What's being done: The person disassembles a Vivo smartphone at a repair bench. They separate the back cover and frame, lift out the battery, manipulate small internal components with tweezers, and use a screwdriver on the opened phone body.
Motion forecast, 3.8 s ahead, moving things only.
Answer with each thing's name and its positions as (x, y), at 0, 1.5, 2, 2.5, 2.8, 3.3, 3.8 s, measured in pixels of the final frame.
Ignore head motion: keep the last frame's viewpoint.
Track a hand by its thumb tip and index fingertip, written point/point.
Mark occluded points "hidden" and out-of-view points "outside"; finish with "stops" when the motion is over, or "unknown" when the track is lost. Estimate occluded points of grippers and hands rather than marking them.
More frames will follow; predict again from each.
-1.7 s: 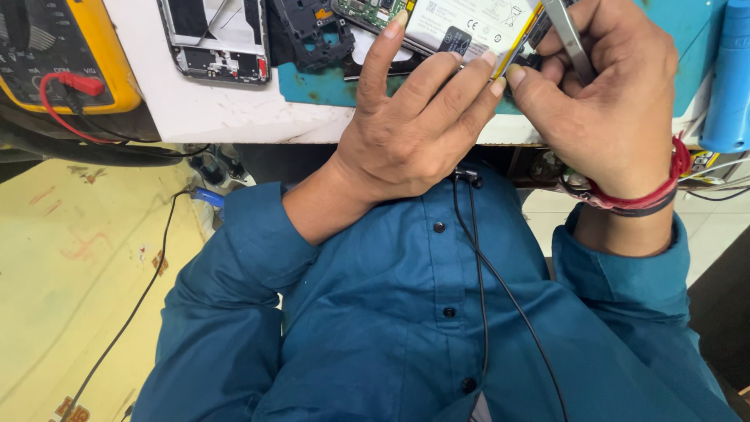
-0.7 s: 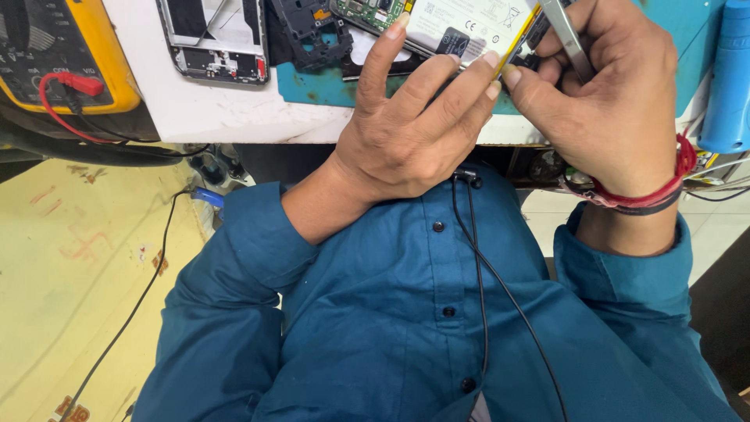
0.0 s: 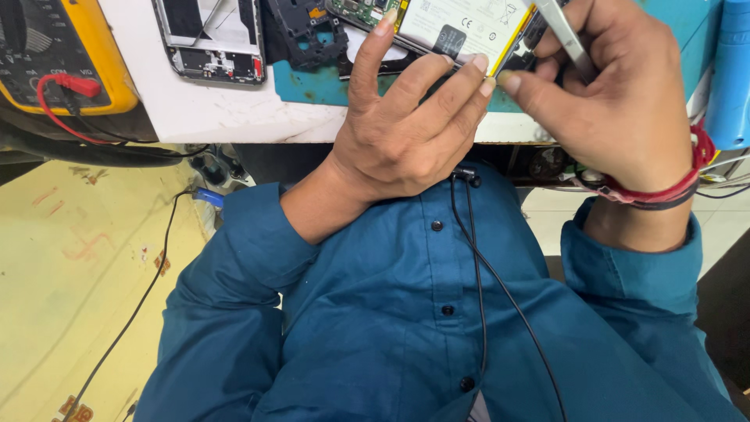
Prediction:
opened Vivo phone body with white battery: (445, 23) (456, 28) (451, 49) (451, 49) (451, 49) (451, 49) (446, 53)
metal tweezers: (565, 35) (503, 120) (492, 153) (520, 142) (542, 111) (551, 106) (551, 109)
left hand: (459, 103)/(481, 77) (422, 105)/(428, 86) (418, 120)/(428, 100) (417, 128)/(424, 110) (414, 126)/(422, 111) (413, 129)/(423, 111) (407, 128)/(414, 108)
right hand: (515, 76)/(551, 53) (482, 112)/(506, 100) (463, 125)/(481, 128) (479, 120)/(496, 116) (483, 98)/(496, 93) (486, 95)/(498, 90) (495, 94)/(508, 93)

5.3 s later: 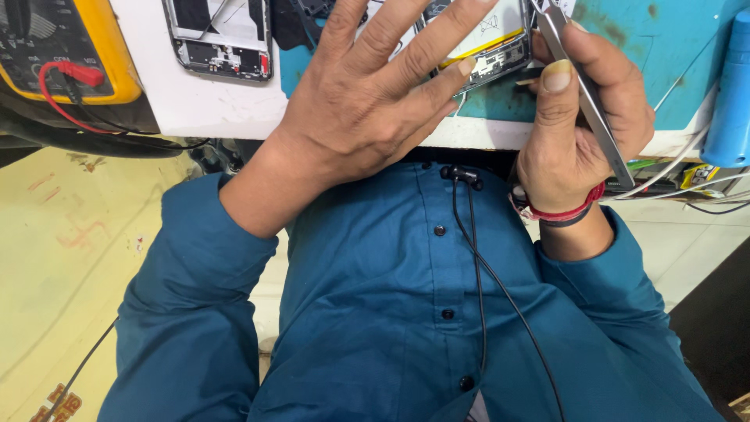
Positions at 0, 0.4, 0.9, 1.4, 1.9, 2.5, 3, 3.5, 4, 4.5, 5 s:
metal tweezers: (586, 94) (587, 94) (590, 90) (609, 99) (633, 74) (624, 71) (622, 70) (615, 73) (620, 72) (596, 54) (573, 36)
left hand: (413, 108)/(434, 76) (412, 109)/(439, 73) (413, 105)/(440, 69) (413, 105)/(438, 70) (416, 105)/(441, 72) (416, 108)/(448, 68) (421, 95)/(457, 63) (407, 99)/(444, 57) (421, 101)/(456, 62) (407, 100)/(436, 66) (411, 96)/(440, 64)
right hand: (554, 69)/(573, 32) (553, 66)/(571, 36) (555, 66)/(577, 37) (559, 73)/(561, 60) (580, 60)/(580, 52) (584, 55)/(590, 47) (588, 50)/(590, 45) (582, 48)/(591, 46) (587, 45)/(590, 43) (621, 49)/(655, 33) (509, 55)/(541, 22)

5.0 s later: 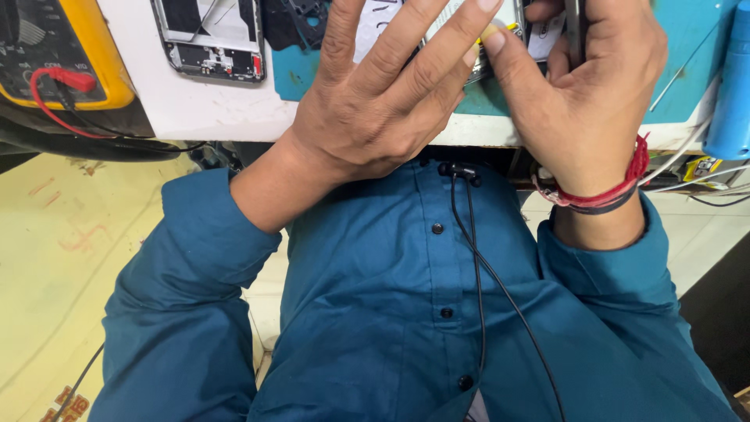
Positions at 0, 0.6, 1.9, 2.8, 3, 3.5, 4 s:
metal tweezers: (575, 23) (589, 21) (587, 24) (534, 87) (532, 86) (527, 91) (526, 100)
left hand: (408, 90)/(437, 57) (412, 85)/(440, 51) (419, 91)/(442, 56) (424, 90)/(454, 54) (425, 91)/(456, 55) stops
right hand: (509, 45)/(542, 10) (520, 36)/(542, 19) (529, 23)/(547, 7) (552, 72)/(527, 45) (562, 75)/(532, 48) (555, 74)/(525, 42) (543, 74)/(523, 38)

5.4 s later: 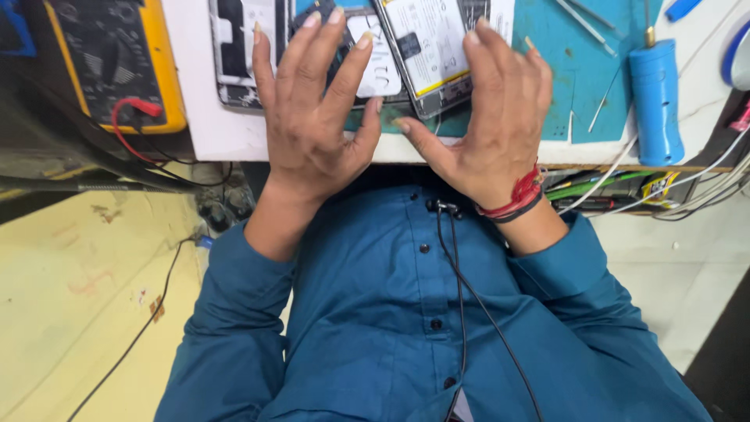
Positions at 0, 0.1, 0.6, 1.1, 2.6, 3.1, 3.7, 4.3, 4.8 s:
opened Vivo phone body with white battery: (422, 33) (421, 29) (452, 67) (465, 65) (487, 98) stops
black plastic motherboard cover: (319, 21) (319, 21) (319, 21) (319, 21) outside outside (446, 82) (446, 88) (437, 91)
left hand: (372, 98)/(368, 38) (374, 95)/(361, 35) (368, 94)/(346, 31) (359, 106)/(331, 13) outside (482, 101)/(502, 44) (411, 130)/(395, 98) (415, 137)/(414, 100) (413, 139)/(412, 101)
right hand: (412, 120)/(478, 40) (424, 116)/(479, 39) (504, 125)/(518, 39) (494, 119)/(522, 56) outside outside (449, 80)/(467, 43) (440, 81)/(459, 44) (433, 81)/(449, 52)

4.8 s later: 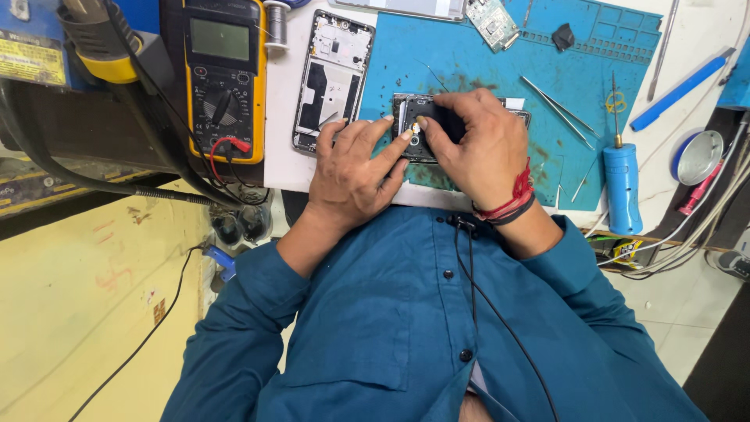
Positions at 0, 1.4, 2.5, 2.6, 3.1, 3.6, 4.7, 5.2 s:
black plastic motherboard cover: (427, 128) (421, 133) (422, 134) (422, 135) (419, 137) (423, 145) stops
left hand: (405, 163)/(406, 133) (408, 171)/(410, 115) (402, 169)/(402, 146) (405, 171)/(404, 145) (415, 171)/(415, 122) (422, 176)/(416, 128) (401, 164)/(401, 136) (378, 160)/(380, 135)
right hand: (424, 119)/(438, 99) (424, 160)/(431, 111) (419, 163)/(433, 126) (420, 162)/(433, 130) (437, 167)/(445, 136) (650, 136)/(672, 117) (519, 185)/(529, 187) (679, 205)/(689, 207)

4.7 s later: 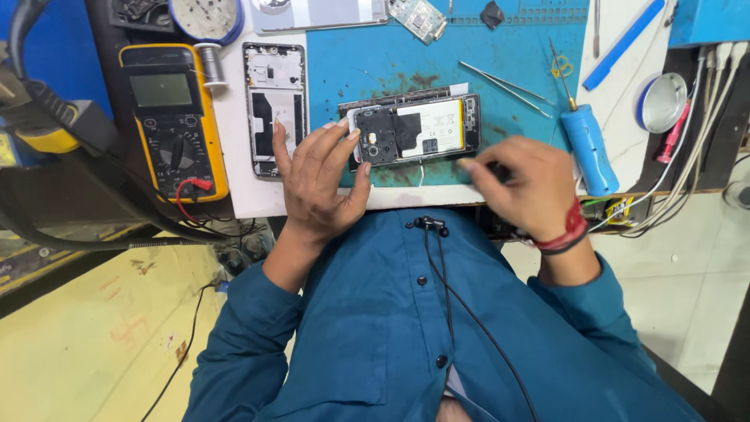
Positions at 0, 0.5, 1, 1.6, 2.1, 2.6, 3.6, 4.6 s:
red precision screwdriver: (674, 134) (685, 123) (584, 110) (379, 85) (406, 146) (410, 149) (410, 153) (527, 111)
left hand: (364, 163)/(355, 135) (339, 164)/(330, 138) (344, 162)/(330, 138) (365, 156)/(345, 131) (383, 157)/(371, 142) (382, 157)/(377, 146) (385, 160)/(382, 149) (442, 189)/(442, 153)
right hand: (489, 160)/(500, 160) (673, 148)/(684, 148) unknown

